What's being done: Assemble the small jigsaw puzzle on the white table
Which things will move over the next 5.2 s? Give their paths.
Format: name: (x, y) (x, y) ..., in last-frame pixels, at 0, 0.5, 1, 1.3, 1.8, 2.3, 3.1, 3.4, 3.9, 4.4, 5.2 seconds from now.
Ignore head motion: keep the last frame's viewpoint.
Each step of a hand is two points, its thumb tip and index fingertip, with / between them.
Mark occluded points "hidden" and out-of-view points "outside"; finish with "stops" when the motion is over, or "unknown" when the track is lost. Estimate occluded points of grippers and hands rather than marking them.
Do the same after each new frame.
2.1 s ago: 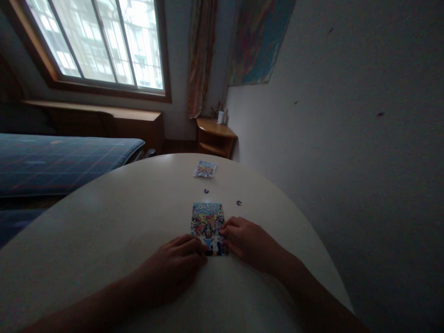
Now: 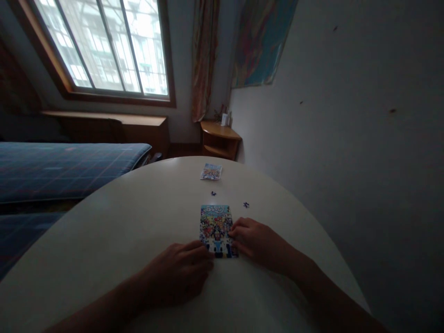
left hand: (205, 270)/(213, 271) (197, 283)/(214, 276) (196, 289)/(213, 278) (197, 285)/(213, 278) (198, 277)/(210, 275) (199, 279)/(209, 274) (195, 286)/(209, 276) (193, 290)/(210, 278) (192, 292)/(208, 278) (190, 289)/(209, 279) (192, 287)/(209, 278)
right hand: (236, 243)/(231, 241) (236, 242)/(231, 241) (237, 241)/(231, 237) (236, 237)/(230, 235) (238, 238)/(232, 236) (238, 237)/(232, 235) (238, 237)/(233, 236) (238, 237)/(233, 236) (238, 237)/(233, 236) (238, 238)/(233, 236) (229, 216)/(226, 215)

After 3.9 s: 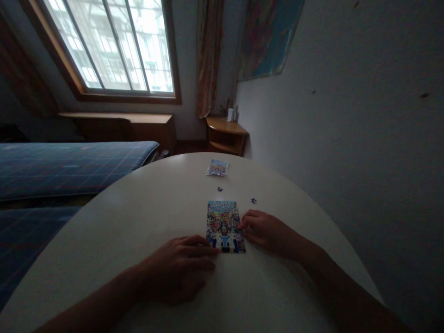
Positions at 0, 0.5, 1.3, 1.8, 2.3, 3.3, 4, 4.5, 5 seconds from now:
small dark jigsaw piece: (220, 189) (220, 189) (220, 189) (219, 190) (219, 191) (220, 192) (212, 210) (212, 230) (212, 232)
right hand: (245, 233)/(240, 232) (245, 233)/(240, 232) (235, 211)/(232, 211) (217, 190)/(218, 186) (220, 191)/(222, 187) (219, 193)/(221, 189) (215, 210)/(213, 210) (218, 228)/(213, 232) (216, 235)/(213, 235)

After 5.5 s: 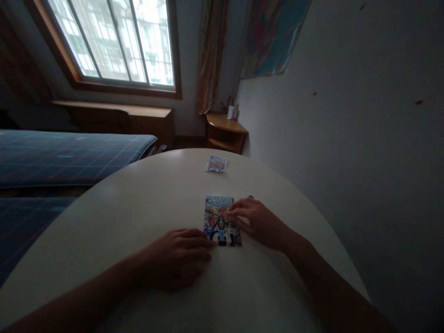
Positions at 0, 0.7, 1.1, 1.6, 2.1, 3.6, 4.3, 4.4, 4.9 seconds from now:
small dark jigsaw piece: (251, 197) (248, 205) (246, 210) (236, 214) (231, 225) stops
right hand: (232, 219)/(225, 217) (250, 208)/(247, 205) (249, 212)/(246, 209) (236, 214)/(238, 216) (234, 230)/(233, 234) (232, 234)/(227, 229) (231, 232)/(228, 228) (231, 230)/(226, 227) (227, 225)/(229, 223)

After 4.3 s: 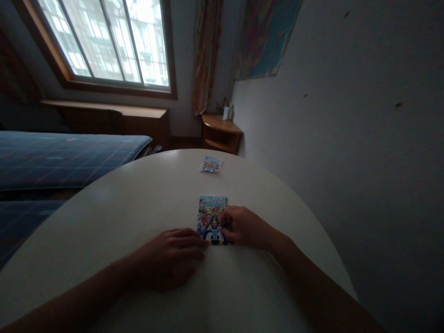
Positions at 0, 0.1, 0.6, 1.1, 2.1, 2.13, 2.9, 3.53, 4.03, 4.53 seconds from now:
small colorful jigsaw puzzle: (214, 219) (214, 219) (214, 219) (214, 219) (214, 219) (214, 219) (214, 219) (215, 217) (237, 179) (240, 174)
left hand: (192, 270)/(204, 264) (191, 270)/(204, 263) (191, 269)/(205, 263) (191, 268)/(205, 263) (191, 267)/(205, 263) (191, 267)/(205, 262) (190, 261)/(203, 260) (176, 216)/(181, 218) (187, 223)/(194, 208) (193, 226)/(198, 205)
right hand: (225, 231)/(222, 227) (224, 229)/(220, 226) (220, 224)/(222, 222) (217, 227)/(225, 228) (221, 225)/(225, 225) (221, 224)/(225, 224) (214, 247)/(207, 233) (175, 296)/(186, 240) (220, 199)/(223, 186) (221, 219)/(226, 198)

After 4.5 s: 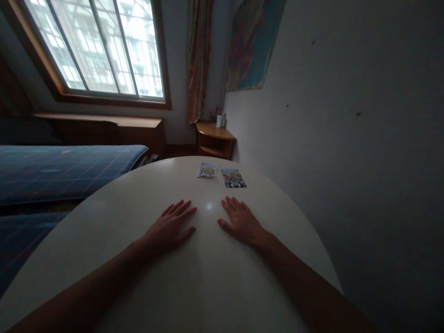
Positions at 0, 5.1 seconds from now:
small colorful jigsaw puzzle: (233, 178) (208, 202)
right hand: (218, 220)/(222, 201) (211, 226)/(208, 206)

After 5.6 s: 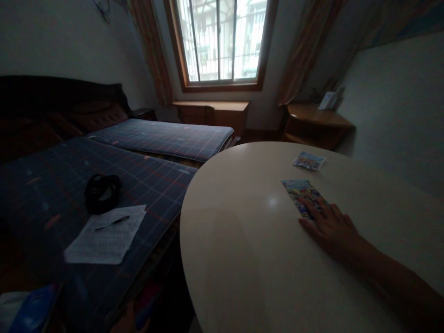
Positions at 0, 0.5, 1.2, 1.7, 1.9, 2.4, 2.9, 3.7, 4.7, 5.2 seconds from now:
small colorful jigsaw puzzle: (307, 199) (292, 212) (292, 222) (296, 215) (297, 216) (299, 217) (302, 219) (304, 219) (311, 219) (308, 218)
left hand: (146, 321)/(141, 306) (147, 277)/(143, 284) (296, 201)/(294, 190) (290, 234)/(301, 194) (290, 234)/(299, 195) (293, 235)/(302, 196) (294, 239)/(310, 200) (299, 234)/(306, 202) (302, 228)/(295, 221) (306, 213)/(302, 214)
right hand: (300, 223)/(302, 201) (296, 239)/(289, 216) (310, 242)/(304, 206) (307, 236)/(305, 204) (306, 236)/(304, 204) (307, 239)/(303, 203) (308, 243)/(305, 203) (309, 237)/(307, 202) (328, 205)/(323, 203) (314, 218)/(313, 194)

